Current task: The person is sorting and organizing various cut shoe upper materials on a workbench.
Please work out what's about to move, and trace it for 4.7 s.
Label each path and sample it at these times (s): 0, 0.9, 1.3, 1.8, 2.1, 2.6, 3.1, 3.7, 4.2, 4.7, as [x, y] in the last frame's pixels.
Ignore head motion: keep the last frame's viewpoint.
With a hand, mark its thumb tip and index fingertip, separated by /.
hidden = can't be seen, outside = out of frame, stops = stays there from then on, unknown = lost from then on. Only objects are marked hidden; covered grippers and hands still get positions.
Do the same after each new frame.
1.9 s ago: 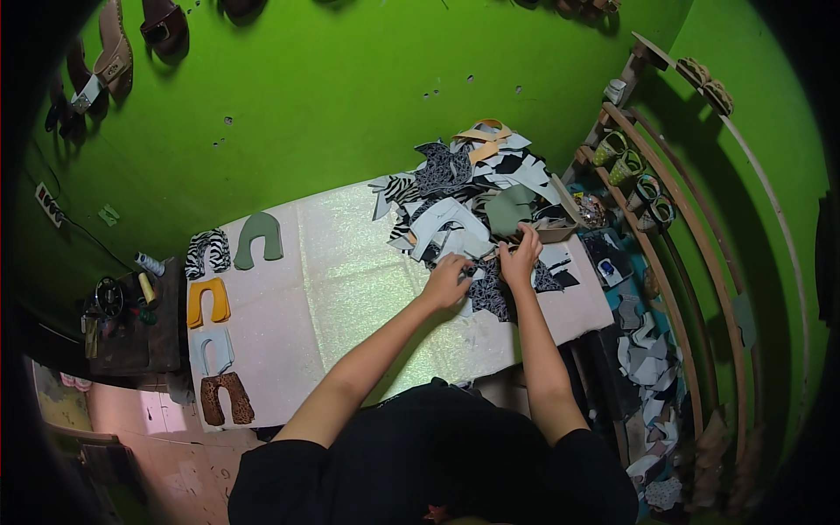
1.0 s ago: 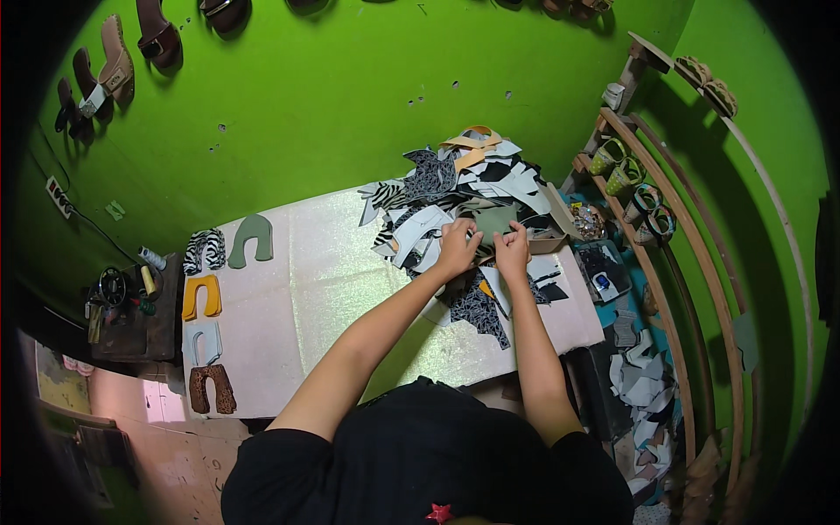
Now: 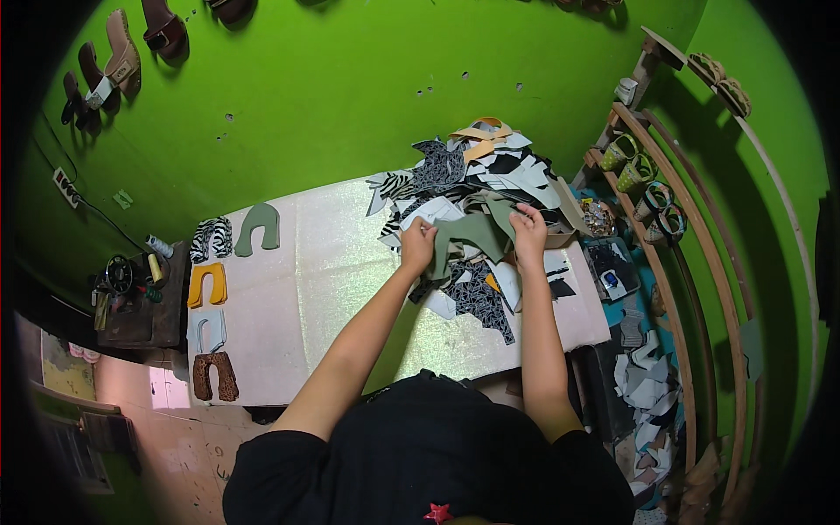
olive green U-shaped shoe upper: [466, 232] [420, 254] [399, 265] [367, 274] [339, 297] [294, 284] [278, 290] [269, 258] [263, 208] [263, 219]
olive green U-shaped shoe uppers: [501, 211] [433, 215] [440, 248] stops
left hand: [435, 228]/[428, 230] [414, 258]/[413, 255] [398, 275]/[398, 265] [359, 266]/[374, 266] [344, 277]/[351, 275] [293, 283]/[308, 283] [281, 299]/[291, 302] [254, 276]/[267, 273] [256, 229]/[257, 223] [254, 244]/[251, 236]
right hand: [511, 213]/[517, 205] [443, 226]/[443, 214] [411, 274]/[409, 261] [379, 285]/[378, 275] [355, 292]/[354, 286] [309, 310]/[324, 257] [297, 301]/[301, 274] [292, 260]/[293, 257] [279, 221]/[281, 213] [292, 230]/[292, 227]

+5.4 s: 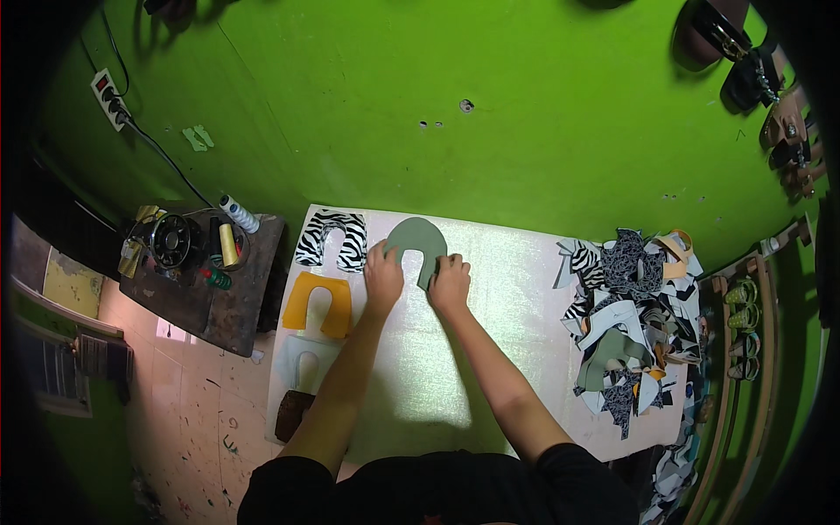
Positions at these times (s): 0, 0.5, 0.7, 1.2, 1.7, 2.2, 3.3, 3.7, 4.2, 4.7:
olive green U-shaped shoe uppers: [612, 349] [612, 349] [612, 349] [612, 349] [610, 347] [633, 361] [506, 426] [484, 413] stops
left hand: [396, 264]/[395, 246] [411, 280]/[410, 257] [437, 303]/[443, 285] [541, 378]/[546, 368] [583, 355]/[576, 338] [598, 361]/[595, 360] [488, 387]/[519, 379] [467, 371]/[504, 373] [468, 378]/[504, 375] [469, 414]/[504, 390]
right hand: [436, 275]/[441, 260] [433, 321]/[438, 296] [450, 363]/[453, 345] [542, 387]/[546, 376] [586, 389]/[598, 373] [602, 387]/[614, 375] [515, 375]/[520, 370] [506, 371]/[507, 363] [504, 372]/[505, 366] [513, 371]/[512, 358]

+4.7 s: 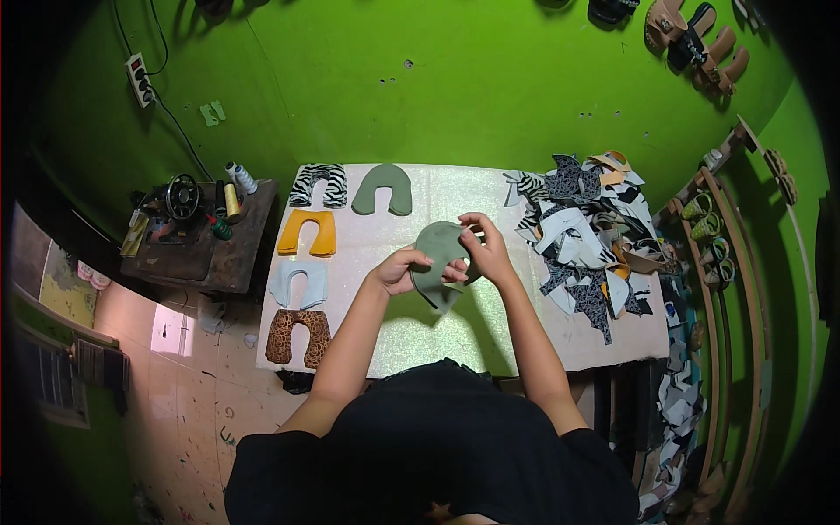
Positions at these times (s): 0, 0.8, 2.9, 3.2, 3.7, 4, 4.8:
olive green U-shaped shoe uppers: [440, 249] [421, 246] [386, 177] stops
left hand: [429, 261]/[458, 247] [405, 247]/[427, 258] [380, 221]/[375, 207] [408, 243]/[406, 227] [485, 299]/[484, 284] [528, 301]/[527, 286] [590, 286]/[598, 266]
right hand: [462, 231]/[462, 226] [442, 244]/[439, 254] [399, 228]/[403, 212] [428, 252]/[429, 239] [511, 291]/[515, 280] [555, 289]/[560, 279] [618, 268]/[621, 264]

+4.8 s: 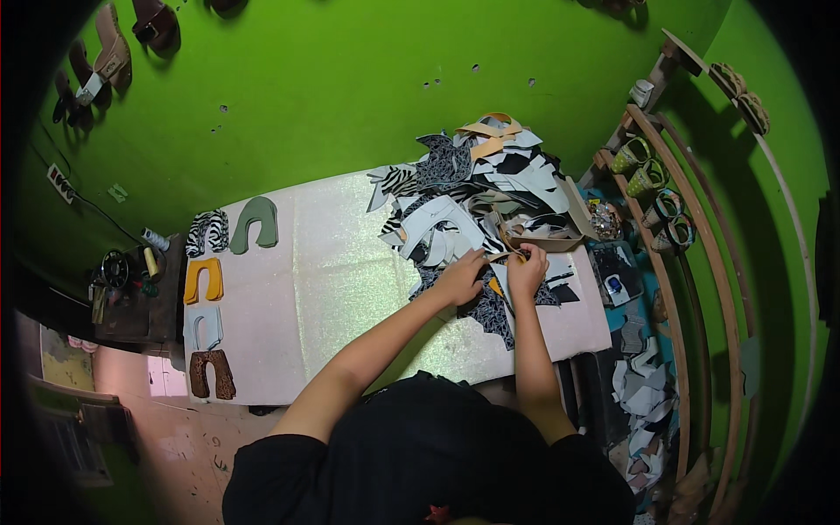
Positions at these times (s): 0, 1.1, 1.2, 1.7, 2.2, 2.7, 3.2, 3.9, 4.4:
yellow U-shaped shoe uppers: [517, 257] [503, 225] [501, 224] [490, 241] [420, 263] [345, 272] [276, 296] [231, 313] [229, 308]
left hand: [480, 284]/[487, 258] [495, 270]/[497, 234] [491, 271]/[496, 241] [469, 256]/[472, 256] [417, 261]/[434, 263] [343, 276]/[337, 255] [272, 297]/[281, 289] [217, 315]/[231, 312] [219, 316]/[228, 308]
right hand: [519, 254]/[523, 249] [519, 223]/[521, 218] [519, 220]/[520, 214] [503, 228]/[504, 222] [455, 234]/[457, 234] [390, 251]/[375, 251] [316, 278]/[303, 288] [259, 293]/[262, 304] [251, 296]/[258, 291]

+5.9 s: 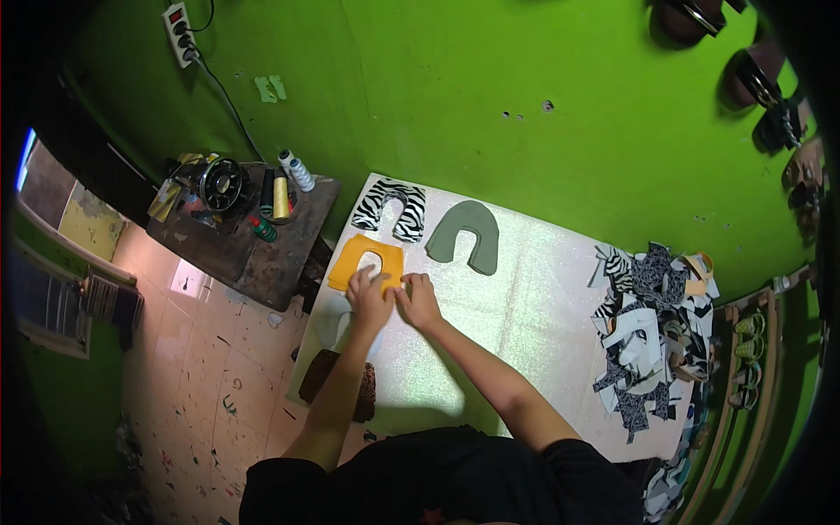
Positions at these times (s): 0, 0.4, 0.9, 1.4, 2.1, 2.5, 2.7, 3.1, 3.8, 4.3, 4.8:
yellow shoe uppers with pale backing: [697, 272] [697, 272] [697, 272] [697, 272] [691, 272] [684, 268] [684, 267] [683, 276] [658, 340] [661, 352] [632, 376]
left hand: [389, 289]/[387, 277] [462, 350]/[465, 338] [519, 385]/[524, 377] [592, 377]/[595, 369] [670, 326]/[675, 313] [671, 322]/[672, 310] [671, 321]/[673, 310] [665, 318]/[668, 306] [644, 336]/[643, 329] [659, 352]/[652, 345] [644, 379]/[642, 368]
right hand: [400, 288]/[407, 279] [489, 334]/[486, 331] [573, 368]/[573, 365] [642, 357]/[646, 353] [694, 290]/[703, 270] [691, 283]/[693, 271] [691, 283]/[694, 272] [676, 287]/[673, 279] [661, 341]/[676, 321] [675, 354]/[675, 345] [646, 370]/[640, 368]

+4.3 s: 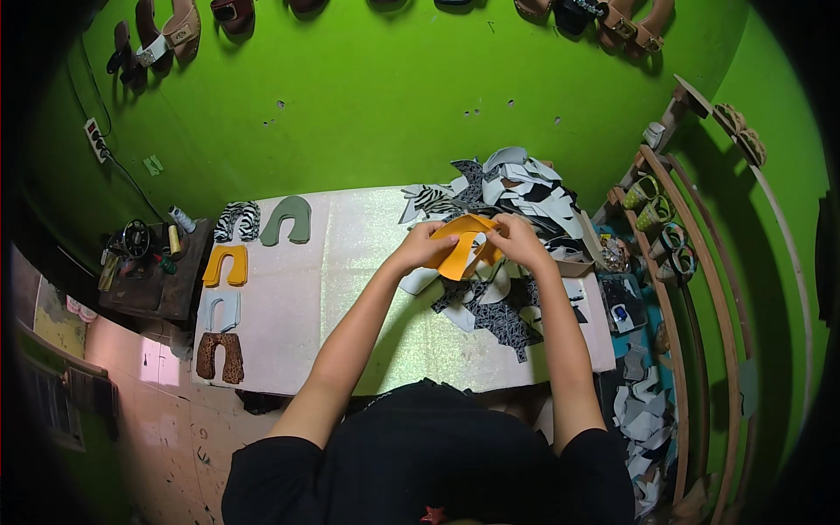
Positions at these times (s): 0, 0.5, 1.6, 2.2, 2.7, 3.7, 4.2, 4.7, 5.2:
yellow shoe uppers with pale backing: [465, 239] [427, 269] [306, 278] [268, 269] [229, 259] stops
left hand: [457, 238]/[455, 238] [434, 264]/[436, 258] [297, 277]/[304, 279] [257, 292]/[266, 284] [218, 275]/[219, 274] [278, 279]/[273, 268] [382, 309]/[382, 294] [441, 291]/[439, 266] [430, 258]/[429, 239]
right hand: [490, 237]/[493, 230] [456, 263]/[454, 265] [332, 280]/[337, 275] [293, 262]/[295, 263] [254, 271]/[260, 271] [295, 279]/[297, 272] [416, 288]/[428, 281] [478, 275]/[488, 267] [487, 254]/[498, 243]

